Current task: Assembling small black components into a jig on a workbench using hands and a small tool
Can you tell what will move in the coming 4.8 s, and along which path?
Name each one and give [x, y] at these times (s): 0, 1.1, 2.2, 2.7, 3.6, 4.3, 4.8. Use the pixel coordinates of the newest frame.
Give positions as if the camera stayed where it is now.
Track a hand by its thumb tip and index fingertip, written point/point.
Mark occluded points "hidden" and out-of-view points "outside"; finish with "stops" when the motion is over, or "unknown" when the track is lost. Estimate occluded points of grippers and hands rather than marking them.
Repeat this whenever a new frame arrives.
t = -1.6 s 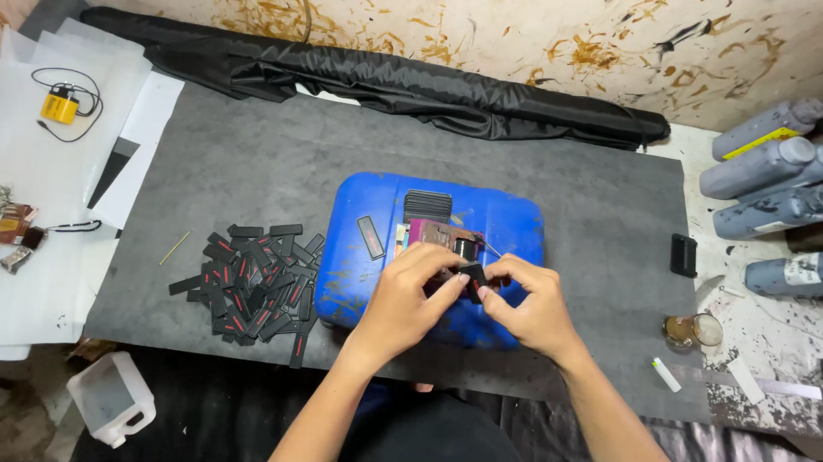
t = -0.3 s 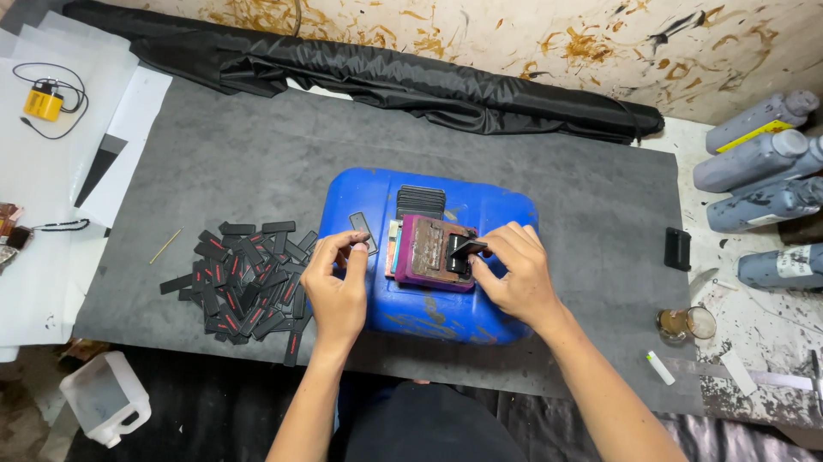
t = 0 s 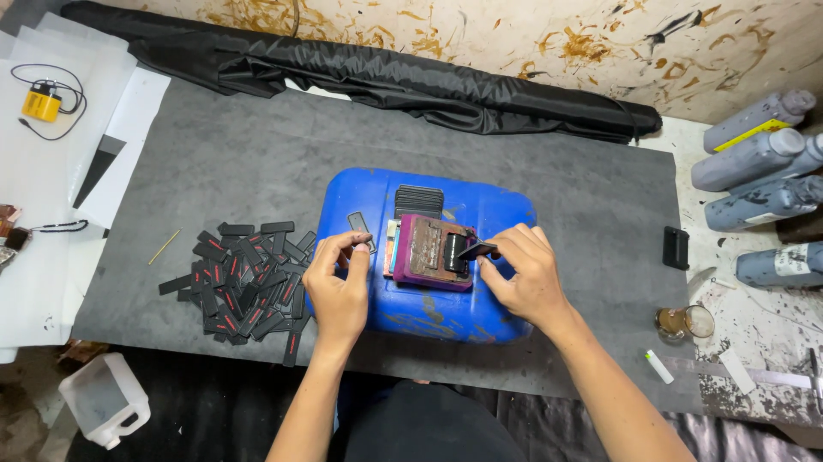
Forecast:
black rectangular tag with red lettering: [477, 252] [468, 251] [476, 256] [480, 258] [499, 284] [519, 267] [474, 247]
left hand: [359, 244]/[368, 239] [457, 242]/[454, 235] [384, 233]/[393, 232] [382, 237]/[393, 235] [495, 281]/[485, 271] [498, 278]/[488, 269] [385, 243]/[391, 238]
right hand: [479, 251]/[482, 253] [471, 253]/[476, 249] [486, 258]/[498, 259] [490, 261]/[505, 263] [500, 286]/[518, 290] [503, 272]/[506, 270] [464, 249]/[470, 248]

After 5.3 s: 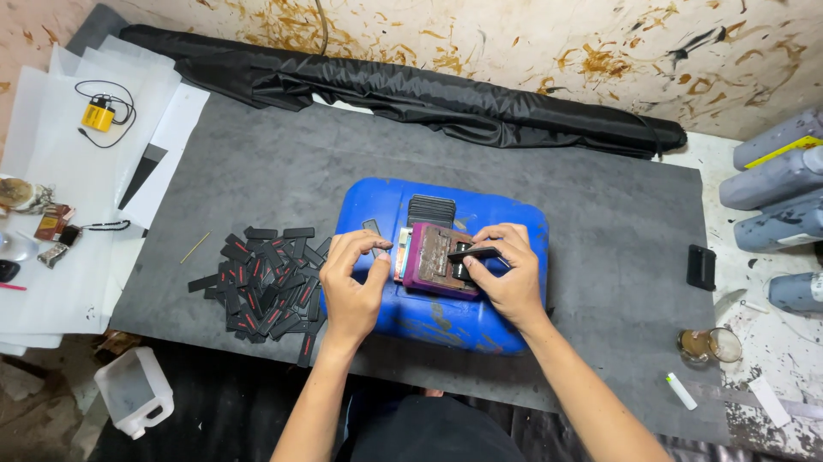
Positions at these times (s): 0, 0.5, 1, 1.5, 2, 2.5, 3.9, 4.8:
black rectangular tag with red lettering: [473, 254] [476, 255] [477, 257] [490, 259] [492, 262] [493, 263] [458, 253] [483, 267]
right hand: [465, 255]/[471, 254] [467, 256]/[474, 252] [468, 260]/[473, 255] [480, 261]/[488, 257] [481, 263]/[488, 261] [486, 267]/[494, 264] [461, 261]/[471, 257] [489, 272]/[495, 264]

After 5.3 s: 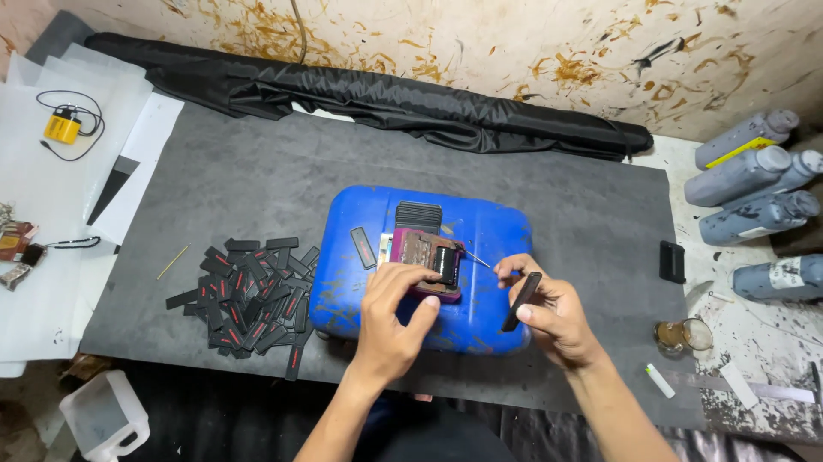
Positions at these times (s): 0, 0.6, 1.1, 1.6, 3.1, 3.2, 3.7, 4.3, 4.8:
black rectangular tag with red lettering: [521, 302] [520, 345] [534, 383] [528, 394] [523, 366] [526, 366] [545, 346] [496, 363] [439, 343]
left hand: [433, 294]/[438, 279] [522, 352]/[518, 341] [508, 381]/[514, 377] [513, 397]/[515, 390] [524, 375]/[518, 369] [531, 384]/[521, 360] [527, 397]/[511, 358] [497, 372]/[496, 366] [439, 347]/[437, 341]
right hand: [521, 315]/[517, 312] [512, 356]/[515, 356] [539, 384]/[546, 383] [534, 394]/[542, 394] [512, 376]/[511, 374] [515, 378]/[517, 379] [545, 352]/[535, 357] [494, 372]/[497, 359] [483, 276]/[486, 259]

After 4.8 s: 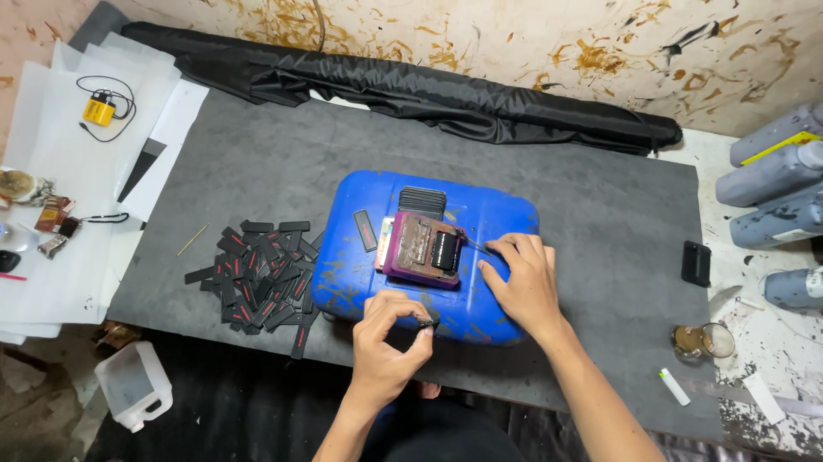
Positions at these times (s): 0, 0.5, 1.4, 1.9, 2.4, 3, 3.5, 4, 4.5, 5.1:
black rectangular tag with red lettering: [426, 323] [418, 297] [453, 279] stops
thin black-tipped applicator stick: [478, 248] [471, 248] [483, 289] [489, 287] [488, 296] [488, 290] [487, 293] [497, 279] [494, 287] [487, 295]
left hand: [426, 328]/[424, 321] [417, 300]/[412, 296] [454, 275]/[450, 273] stops
right hand: [483, 263]/[487, 246] [477, 255]/[475, 253] [482, 297]/[484, 290] [492, 296]/[491, 291] [491, 300]/[487, 295] [494, 297]/[491, 294] [494, 297]/[489, 296] [504, 289]/[502, 287] [500, 295]/[497, 293] [496, 299]/[489, 298]

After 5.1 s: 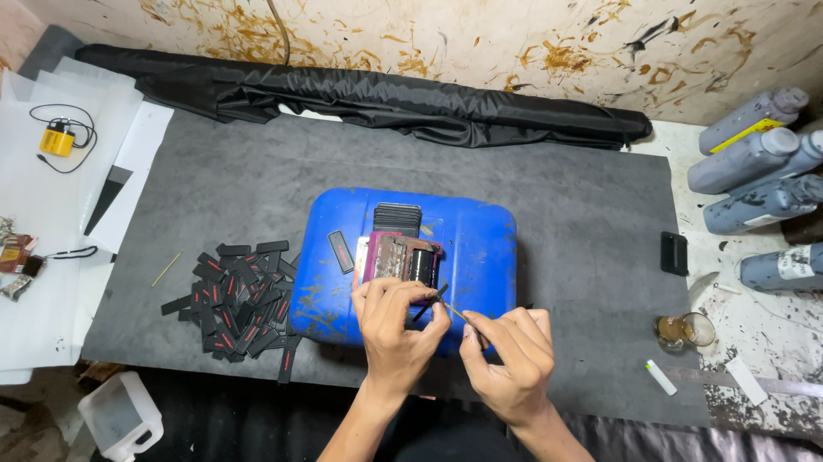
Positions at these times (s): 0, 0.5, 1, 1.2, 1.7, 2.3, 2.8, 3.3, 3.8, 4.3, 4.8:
black rectangular tag with red lettering: [431, 302] [434, 299] [447, 307] [447, 306] [442, 307] [442, 305] [439, 304] [429, 305] [431, 300] [439, 306] [434, 308]
thin black-tipped applicator stick: [463, 318] [481, 306] [467, 327] [465, 334] [469, 325] [462, 333] [476, 308] [490, 293] [499, 303] [505, 313] [491, 316]
left hand: [431, 297]/[431, 294] [433, 303]/[429, 299] [436, 315]/[430, 311] [434, 313]/[430, 315] [429, 311]/[425, 317] [428, 315]/[424, 318] [427, 313]/[420, 319] [416, 316]/[403, 317] [416, 306]/[394, 295] [425, 311]/[400, 305] [421, 311]/[397, 308]
right hand: [474, 319]/[466, 319] [490, 319]/[489, 313] [478, 338]/[474, 332] [476, 344]/[472, 337] [479, 334]/[474, 332] [471, 341]/[468, 335] [483, 317]/[481, 315] [496, 304]/[496, 301] [500, 314]/[499, 311] [498, 334]/[490, 330] [484, 336]/[478, 336]

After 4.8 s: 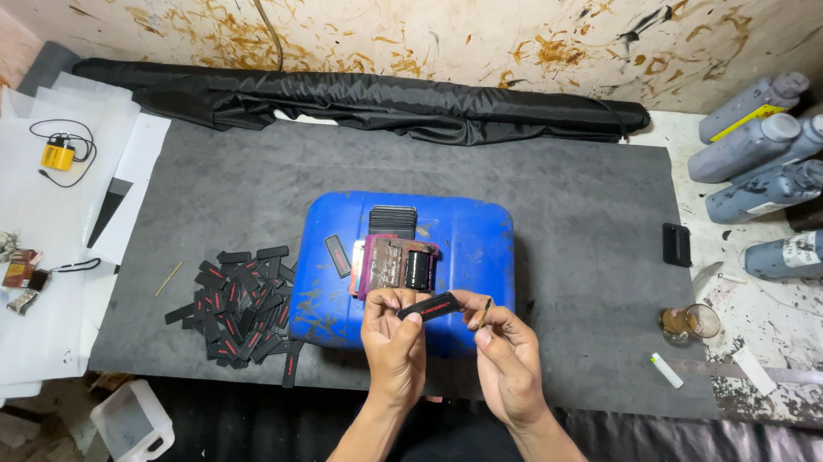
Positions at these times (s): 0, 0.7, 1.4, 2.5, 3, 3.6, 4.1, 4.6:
thin black-tipped applicator stick: [486, 314] [518, 308] [490, 328] [462, 322] stops
left hand: [417, 312]/[393, 310] [409, 314]/[388, 295] [422, 316]/[406, 291] [437, 314]/[426, 288] stops
right hand: [480, 335]/[474, 335] [515, 325]/[507, 328] [491, 341]/[487, 341] [473, 334]/[469, 336] stops

